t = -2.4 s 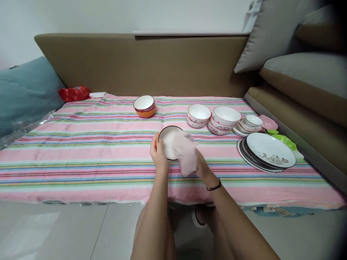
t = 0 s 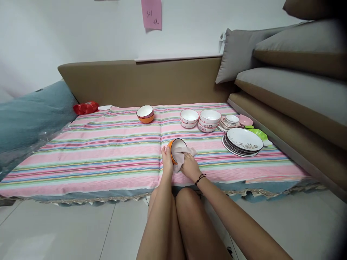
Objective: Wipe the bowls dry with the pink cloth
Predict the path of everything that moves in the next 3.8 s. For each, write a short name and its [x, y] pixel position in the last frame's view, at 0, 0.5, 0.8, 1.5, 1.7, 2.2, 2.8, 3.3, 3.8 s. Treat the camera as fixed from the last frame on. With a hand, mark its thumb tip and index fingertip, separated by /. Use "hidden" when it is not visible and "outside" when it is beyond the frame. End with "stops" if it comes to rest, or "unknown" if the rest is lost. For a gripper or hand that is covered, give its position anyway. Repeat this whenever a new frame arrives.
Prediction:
orange bowl with white interior: [177, 151] [176, 150] [178, 149] [176, 149] [178, 148] [175, 142] stops
pink cloth: [182, 157] [182, 156] [180, 156] [180, 158] [184, 155] [179, 152] [181, 153] [178, 154] [176, 150]
left hand: [168, 147]/[167, 145] [174, 147]/[170, 143] [167, 145]/[165, 144] [166, 145]/[167, 146] [167, 145]/[168, 146] [164, 136]/[169, 144] [174, 133]/[173, 136] [168, 135]/[168, 142] [163, 133]/[164, 136]
right hand: [178, 163]/[176, 157] [179, 163]/[176, 160] [173, 160]/[173, 162] [178, 161]/[175, 160] [181, 162]/[179, 161] [171, 154]/[174, 152] [176, 155]/[172, 147] [176, 156]/[173, 155] [176, 151]/[176, 153]

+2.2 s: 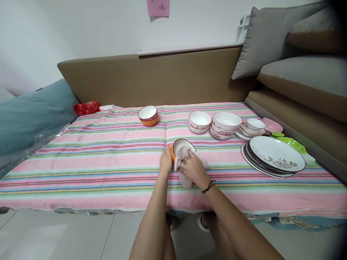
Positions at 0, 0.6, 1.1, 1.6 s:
left hand: [169, 143]/[176, 152] [182, 142]/[180, 144] [175, 144]/[174, 152] [168, 141]/[170, 143]
right hand: [177, 166]/[181, 163] [184, 167]/[179, 157] [184, 170]/[180, 169] [184, 164]/[184, 167]

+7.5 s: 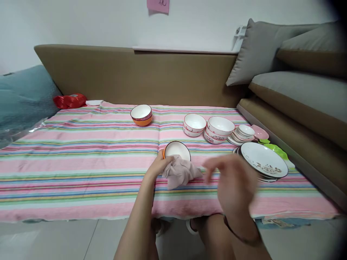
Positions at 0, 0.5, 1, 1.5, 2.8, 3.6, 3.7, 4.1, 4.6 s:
pink cloth: hidden [178, 170] [178, 169] [179, 170] [175, 159] [178, 165] stops

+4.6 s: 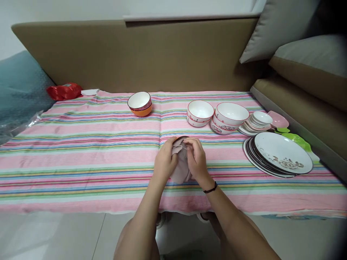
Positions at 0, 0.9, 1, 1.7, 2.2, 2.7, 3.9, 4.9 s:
orange bowl with white interior: [182, 149] [177, 148] [177, 148] [177, 148] [177, 148] hidden hidden [178, 156]
pink cloth: [181, 161] [179, 158] [176, 157] [175, 152] [175, 154] [174, 154] [175, 152] [180, 156]
left hand: [172, 154]/[177, 138] [165, 140]/[169, 145] [161, 142]/[164, 144] [150, 140]/[150, 141] [148, 148]/[154, 144] [160, 140]/[158, 135] [155, 136]/[161, 138] [176, 173]/[168, 140]
right hand: [189, 147]/[182, 143] [188, 148]/[182, 142] [188, 148]/[183, 143] [195, 143]/[197, 144] [198, 144]/[190, 140] [186, 148]/[183, 141] [186, 153]/[192, 138] [186, 152]/[187, 139]

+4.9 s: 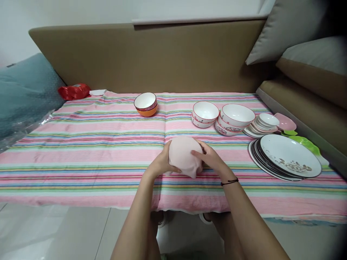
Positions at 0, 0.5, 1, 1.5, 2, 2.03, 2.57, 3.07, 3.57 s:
orange bowl with white interior: [184, 155] [187, 154] [190, 154] [192, 157] [189, 155] [189, 156] [188, 153] [194, 156] [194, 161]
pink cloth: [184, 155] [184, 153] [190, 153] [193, 153] [195, 151] [195, 151] [192, 152] [200, 147] [195, 161]
left hand: [181, 172]/[173, 139] [165, 145]/[169, 144] [171, 137]/[184, 142] [180, 141]/[187, 141] [176, 138]/[187, 139] [178, 139]/[187, 140] [174, 138]/[183, 151] [177, 144]/[184, 154] [183, 158]/[183, 157]
right hand: [191, 152]/[192, 139] [183, 153]/[179, 154] [182, 160]/[180, 160] [179, 160]/[177, 159] [182, 161]/[183, 155] [182, 162]/[183, 156] [193, 168]/[189, 170] [228, 139]/[216, 142] [202, 151]/[202, 146]

